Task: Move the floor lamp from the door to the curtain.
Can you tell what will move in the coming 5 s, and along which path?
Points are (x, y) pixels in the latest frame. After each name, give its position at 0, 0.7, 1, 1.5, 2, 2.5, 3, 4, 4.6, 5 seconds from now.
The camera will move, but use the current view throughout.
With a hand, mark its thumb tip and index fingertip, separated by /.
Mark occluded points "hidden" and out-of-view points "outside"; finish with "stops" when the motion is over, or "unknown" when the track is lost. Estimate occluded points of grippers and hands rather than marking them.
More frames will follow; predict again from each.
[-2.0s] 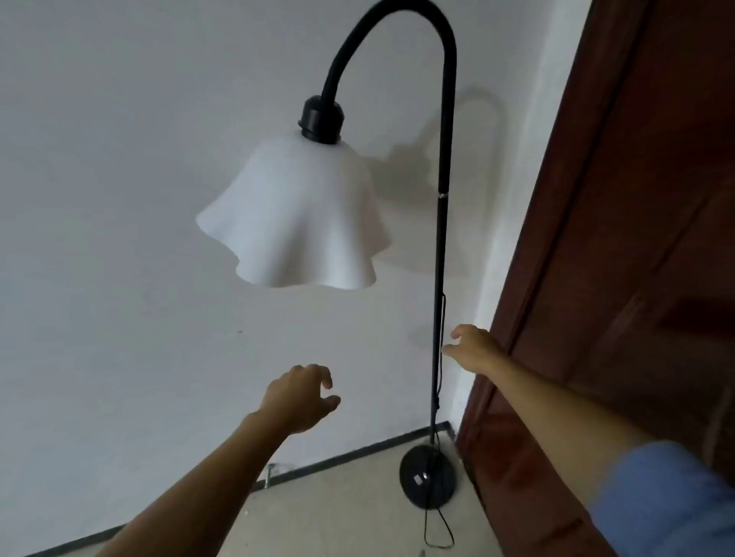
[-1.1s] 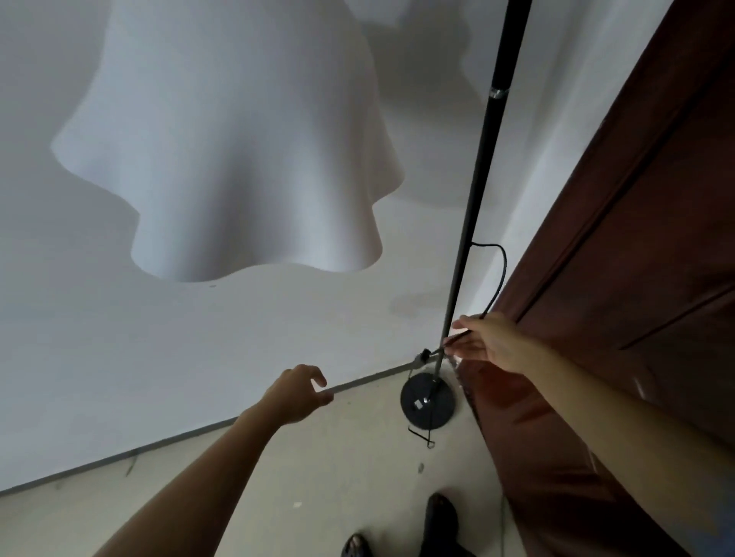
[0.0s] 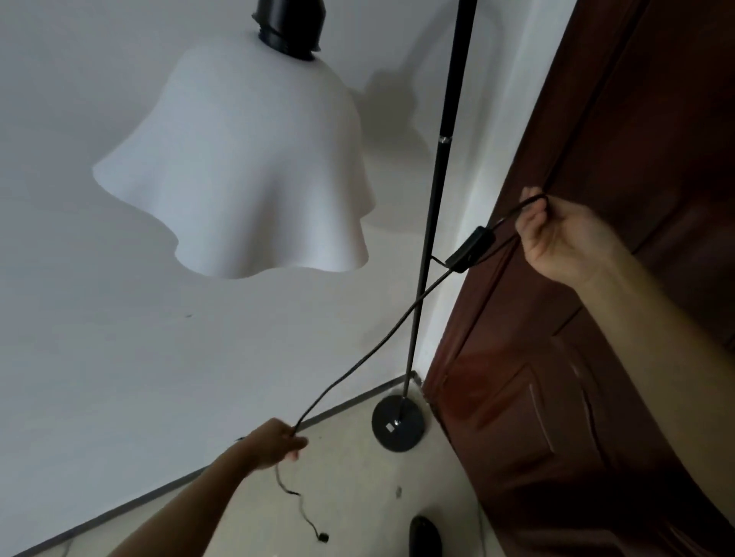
black floor lamp with white shade: (433, 218) (433, 218) (433, 218) (394, 224) (51, 352) hidden hidden hidden hidden hidden
black power cord: (385, 341) (322, 377) (333, 347) (336, 390) (160, 539) outside outside hidden hidden hidden
left hand: (305, 441)/(295, 464) (238, 383)/(259, 373) (285, 354)/(292, 351) (275, 382)/(281, 392) outside outside unknown
right hand: (533, 193)/(529, 191) (448, 347)/(455, 347) (414, 281)/(425, 266) (365, 281)/(393, 287) (164, 391)/(197, 384) outside unknown

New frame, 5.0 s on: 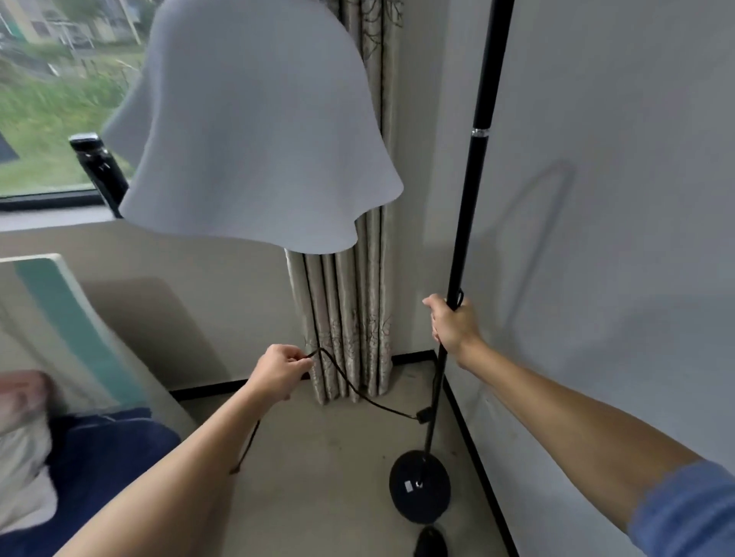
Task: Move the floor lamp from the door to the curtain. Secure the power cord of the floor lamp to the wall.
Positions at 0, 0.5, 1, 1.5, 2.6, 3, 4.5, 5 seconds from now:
black floor lamp with white shade: (462, 241) (388, 211) (365, 200) (369, 201) (351, 220) (351, 220) hidden hidden
black power cord: (354, 388) (330, 290) (315, 265) (325, 274) (398, 308) (429, 341) (441, 351) (444, 340)
left hand: (310, 361)/(309, 373) (308, 283)/(310, 289) (300, 259)/(300, 261) (303, 277)/(303, 280) (389, 338)/(387, 345) (430, 377)/(426, 380) (453, 363)/(455, 368) (464, 348)/(465, 350)
right hand: (424, 300)/(445, 313) (371, 246)/(383, 250) (346, 226)/(349, 232) (354, 234)/(358, 243) (439, 385)/(440, 390) (451, 431)/(453, 433) (469, 398)/(469, 396) (493, 364)/(495, 365)

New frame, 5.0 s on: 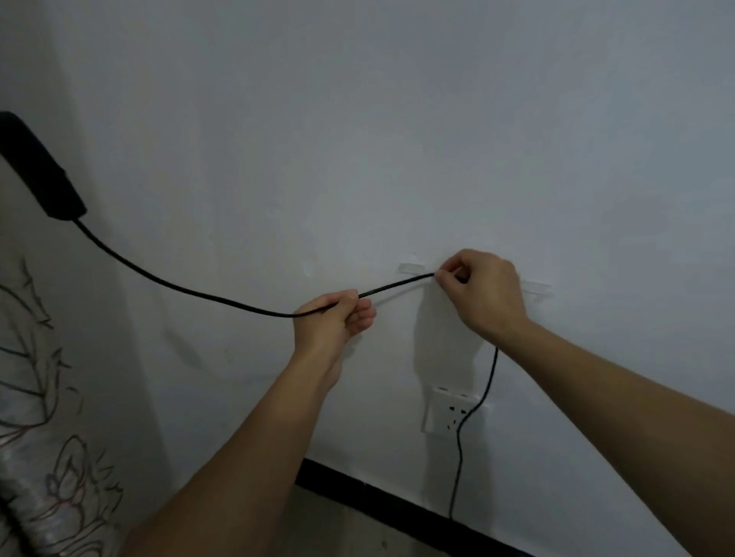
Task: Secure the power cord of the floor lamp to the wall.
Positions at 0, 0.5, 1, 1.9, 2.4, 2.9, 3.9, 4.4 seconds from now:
black power cord: (293, 315) (293, 313) (376, 267) (402, 267) (410, 271) (424, 271) stops
left hand: (355, 295)/(360, 297) (351, 292)/(354, 294) (413, 309)/(415, 308) (498, 301)/(496, 311) (488, 311)/(490, 296) (495, 390)/(500, 381) (566, 466)/(578, 500) (574, 467)/(590, 502)
right hand: (440, 270)/(441, 275) (431, 276)/(439, 285) (514, 368)/(510, 384) (579, 268)/(583, 270) (597, 325)/(594, 324) (578, 367)/(576, 384) (550, 361)/(555, 358) (560, 362)/(576, 367)

